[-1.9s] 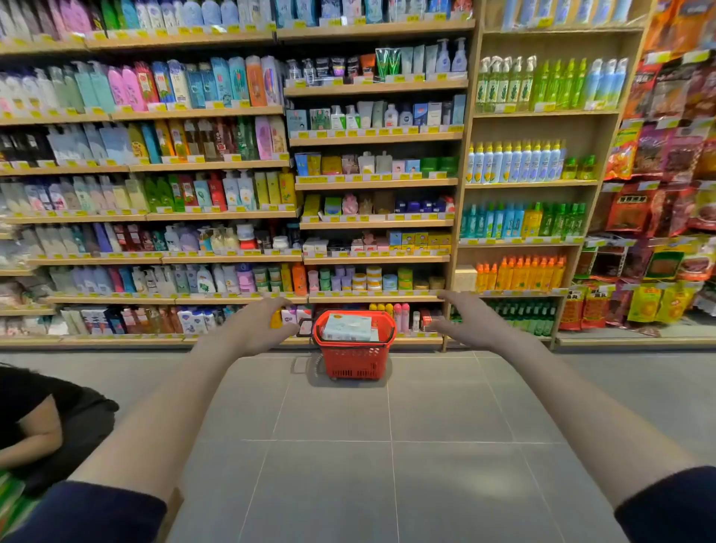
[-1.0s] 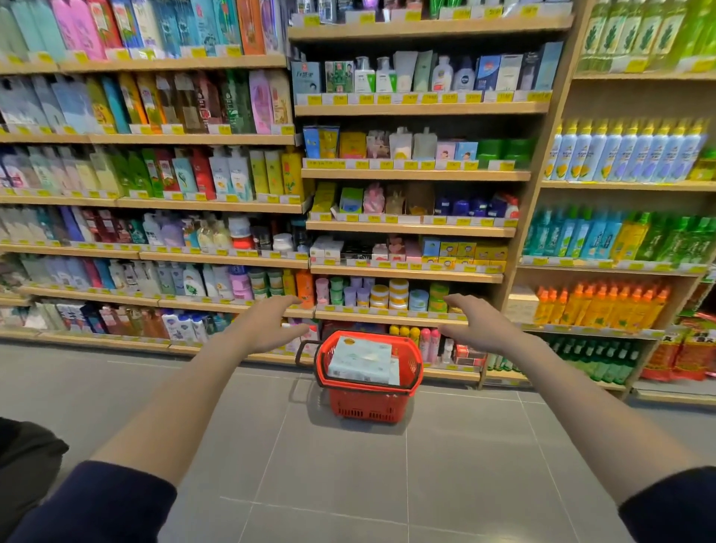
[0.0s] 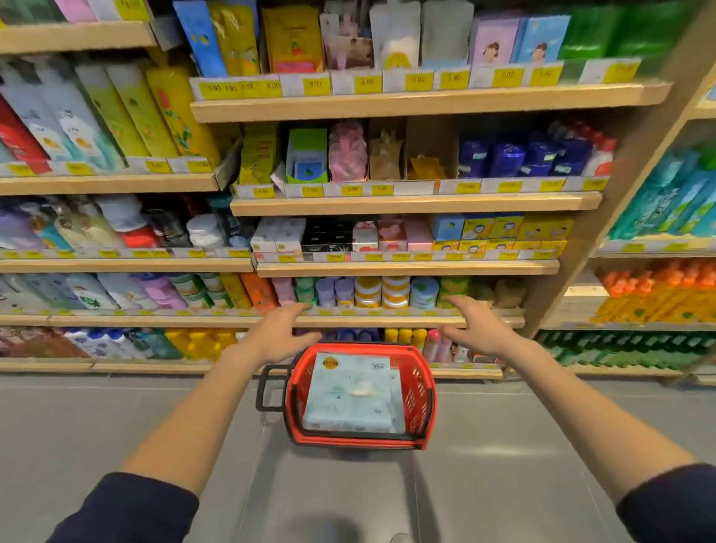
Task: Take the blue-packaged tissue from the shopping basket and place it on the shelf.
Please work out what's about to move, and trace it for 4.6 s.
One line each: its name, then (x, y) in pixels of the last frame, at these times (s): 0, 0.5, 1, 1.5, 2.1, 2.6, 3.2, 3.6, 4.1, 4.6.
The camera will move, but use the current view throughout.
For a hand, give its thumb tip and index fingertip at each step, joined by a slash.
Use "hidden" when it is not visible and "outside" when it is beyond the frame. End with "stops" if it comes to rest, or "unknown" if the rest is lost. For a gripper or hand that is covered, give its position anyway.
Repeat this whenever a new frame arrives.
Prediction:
red shopping basket: (360, 396) (360, 396) (360, 396) (362, 405) (364, 402) (332, 370) (167, 323) outside outside outside
light blue tissue pack: (349, 392) (349, 392) (349, 392) (349, 391) (346, 388) (312, 357) (104, 327) outside outside outside
left hand: (324, 334)/(310, 304) (328, 348)/(320, 337) (305, 387)/(299, 374) (309, 389)/(297, 374) (293, 389)/(294, 368) (240, 367)/(239, 340) outside outside outside outside
right hand: (432, 327)/(444, 298) (409, 351)/(413, 332) (414, 380)/(419, 365) (411, 389)/(422, 370) (413, 373)/(419, 355) (408, 324)/(412, 301) (262, 239)/(258, 206) (18, 244)/(57, 200) outside outside

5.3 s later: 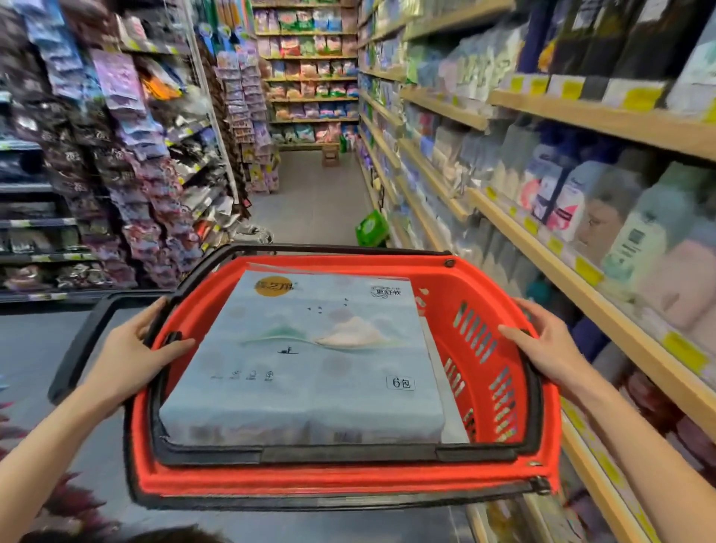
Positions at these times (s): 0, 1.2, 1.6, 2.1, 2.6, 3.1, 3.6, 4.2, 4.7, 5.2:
red shopping basket: (342, 376) (277, 201) (276, 176) (280, 154) (319, 151) (340, 172) (350, 207) (369, 244) (376, 248) (375, 248)
light blue tissue pack: (312, 350) (265, 197) (266, 172) (277, 150) (318, 148) (342, 169) (351, 204) (368, 241) (375, 246) (376, 239)
left hand: (193, 344)/(171, 295) (216, 187)/(205, 172) (226, 165)/(216, 153) (250, 138)/(246, 127) (299, 137)/(300, 127) (339, 157)/(346, 151) (351, 195)/(358, 193) (368, 231)/(373, 226) (374, 236)/(380, 231) (376, 227)/(384, 224)
right hand: (500, 330)/(506, 303) (336, 184)/(343, 176) (329, 159)/(336, 152) (327, 152)/(335, 147) (354, 159)/(363, 156) (354, 186)/(364, 187) (359, 216)/(367, 219) (378, 256)/(385, 258) (386, 263)/(394, 264) (383, 252)/(393, 255)

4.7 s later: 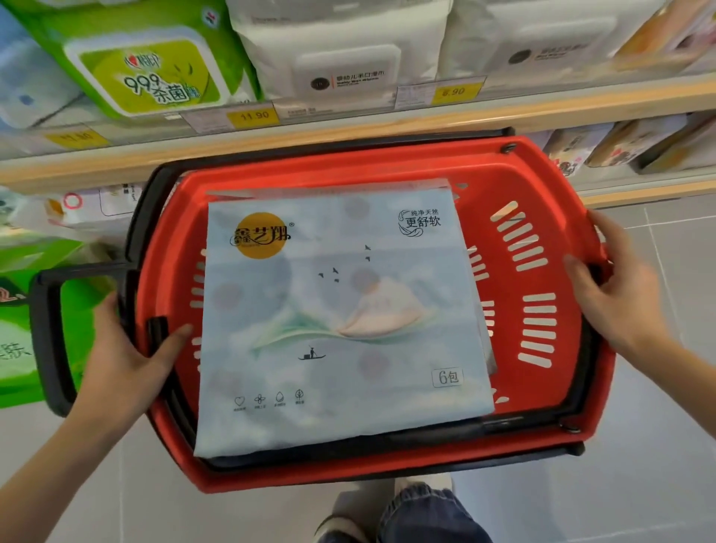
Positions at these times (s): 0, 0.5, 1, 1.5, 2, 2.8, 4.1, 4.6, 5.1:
light blue tissue pack: (340, 319) (343, 313) (343, 313) (342, 313) (329, 303) hidden hidden hidden hidden
left hand: (193, 326)/(129, 289) (169, 311)/(112, 249) (281, 342)/(232, 246) (283, 365)/(221, 248) (261, 369)/(181, 216) unknown
right hand: (566, 250)/(588, 208) (556, 259)/(609, 196) (448, 306)/(460, 238) (396, 348)/(438, 236) (398, 346)/(451, 207) unknown

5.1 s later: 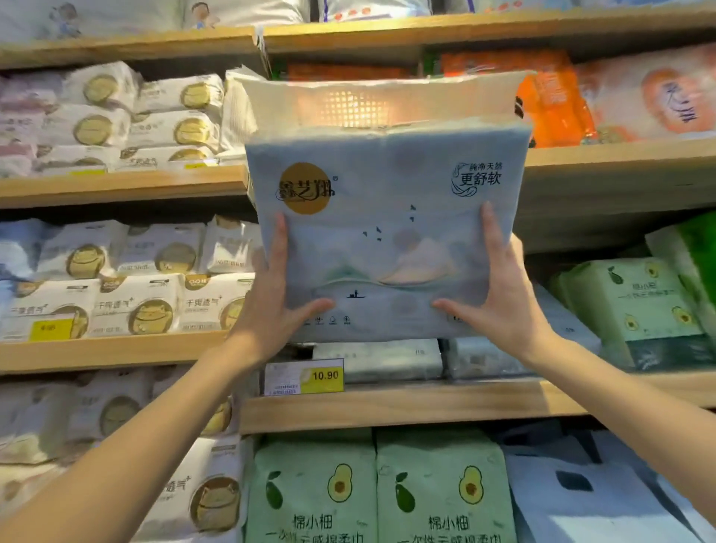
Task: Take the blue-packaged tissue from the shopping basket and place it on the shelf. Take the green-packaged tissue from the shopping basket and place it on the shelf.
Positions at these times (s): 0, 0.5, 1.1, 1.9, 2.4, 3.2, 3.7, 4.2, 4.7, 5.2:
light blue tissue pack: (386, 235) (381, 294) (381, 304) stops
left hand: (343, 294)/(279, 201) (336, 337)/(300, 257) (341, 333)/(305, 267) (340, 335)/(305, 270) (340, 335)/(308, 272) (345, 321)/(309, 264) (334, 318)/(310, 272) (348, 355)/(323, 294) outside unknown
right hand: (434, 301)/(487, 200) (426, 335)/(453, 251) (420, 333)/(443, 263) (427, 337)/(438, 269) (427, 337)/(438, 269) (424, 323)/(440, 257) (425, 328)/(439, 269) (472, 356)/(476, 293) outside unknown

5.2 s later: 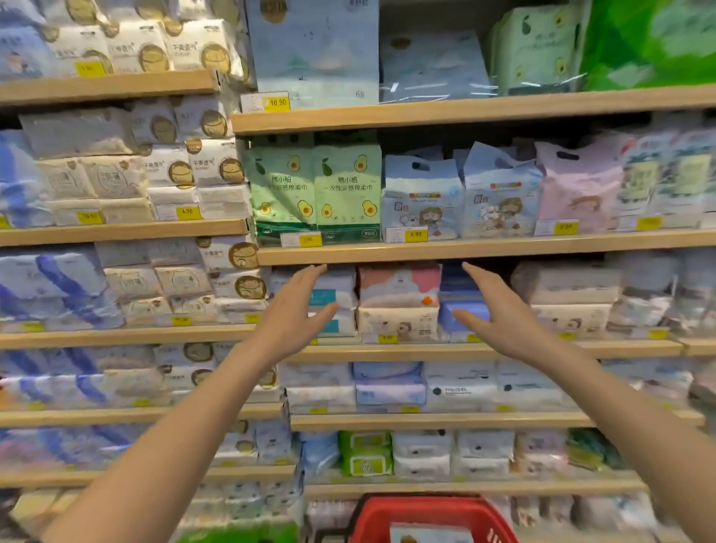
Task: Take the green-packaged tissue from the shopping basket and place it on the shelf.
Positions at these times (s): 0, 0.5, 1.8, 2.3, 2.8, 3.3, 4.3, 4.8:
light blue tissue pack: (431, 535) (431, 535) outside outside (454, 468) (498, 330) (507, 53) outside
left hand: (339, 298)/(326, 260) (359, 425)/(347, 389) outside outside/(396, 534) (434, 493)/(405, 441) (458, 366)/(421, 300) (436, 112)/(403, 5) (440, 15)/outside
right hand: (450, 309)/(461, 260) (460, 442)/(465, 391) outside outside/(468, 539) (477, 492)/(487, 447) (516, 363)/(536, 303) (526, 107)/(589, 6) (534, 9)/outside

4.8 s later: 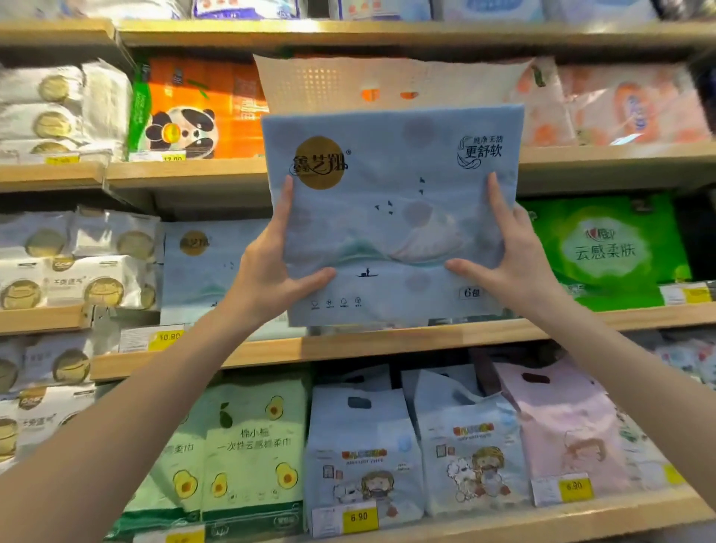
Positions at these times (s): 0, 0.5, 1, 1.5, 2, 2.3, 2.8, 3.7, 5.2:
light blue tissue pack: (394, 218) (406, 227) (394, 266) (388, 272) (382, 275) stops
left hand: (340, 268)/(287, 174) (361, 264)/(329, 198) (357, 293)/(334, 238) (353, 291)/(327, 240) (346, 296)/(321, 244) (346, 293)/(321, 245) (349, 295)/(326, 247) (340, 299)/(321, 255) outside
right hand: (447, 260)/(494, 172) (438, 261)/(473, 200) (428, 292)/(446, 232) (424, 293)/(432, 237) (422, 297)/(425, 243) (421, 296)/(424, 243) (425, 294)/(429, 242) (438, 300)/(443, 249) outside

